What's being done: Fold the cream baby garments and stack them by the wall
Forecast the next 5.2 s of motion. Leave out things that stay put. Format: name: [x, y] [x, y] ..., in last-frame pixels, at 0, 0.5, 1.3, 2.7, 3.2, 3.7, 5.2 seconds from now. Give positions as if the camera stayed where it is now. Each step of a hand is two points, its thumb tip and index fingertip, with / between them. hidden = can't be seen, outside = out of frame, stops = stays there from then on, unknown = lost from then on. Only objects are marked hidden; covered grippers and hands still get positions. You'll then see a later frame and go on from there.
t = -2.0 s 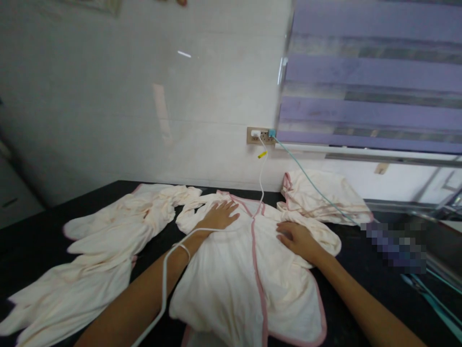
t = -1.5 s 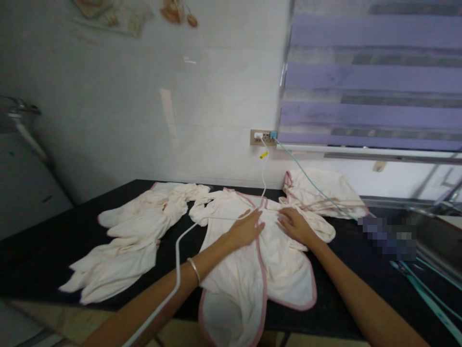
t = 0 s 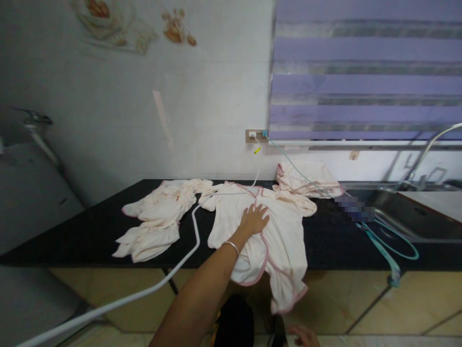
cream baby garment with pink trim: [261, 234] [259, 234] [255, 234] [246, 250] [250, 241] [252, 235] [254, 233]
left hand: [268, 218]/[267, 209] [228, 229]/[231, 236] [222, 252]/[213, 249] [151, 309]/[149, 314] [228, 234]/[228, 240] [245, 201]/[238, 195] [254, 212]/[256, 204]

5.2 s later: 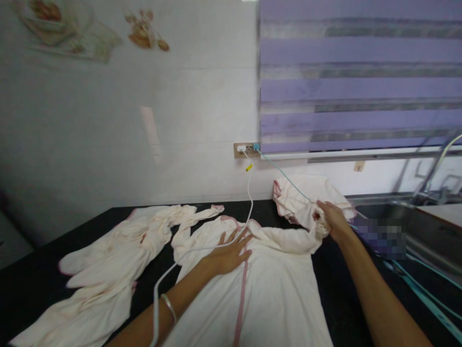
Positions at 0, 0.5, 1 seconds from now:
left hand: [249, 253]/[252, 238] [283, 252]/[281, 241] [280, 217]/[280, 206]
right hand: [315, 203]/[315, 207] [335, 198]/[343, 199] [348, 201]/[351, 197]

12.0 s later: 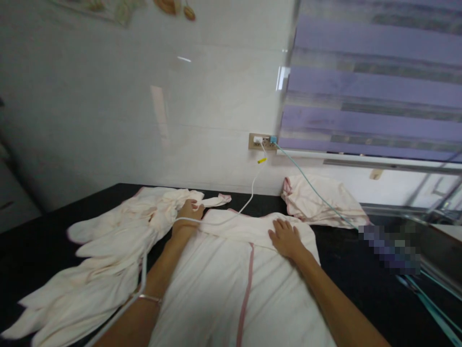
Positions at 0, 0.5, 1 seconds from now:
left hand: [203, 207]/[196, 205] [193, 220]/[185, 222] [171, 201]/[172, 198]

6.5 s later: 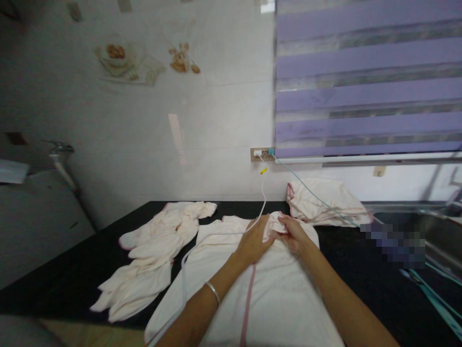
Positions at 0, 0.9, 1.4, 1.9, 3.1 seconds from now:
right hand: [277, 218]/[279, 216] [303, 216]/[302, 220] [305, 229]/[303, 227] [305, 226]/[305, 227] [283, 226]/[285, 213]

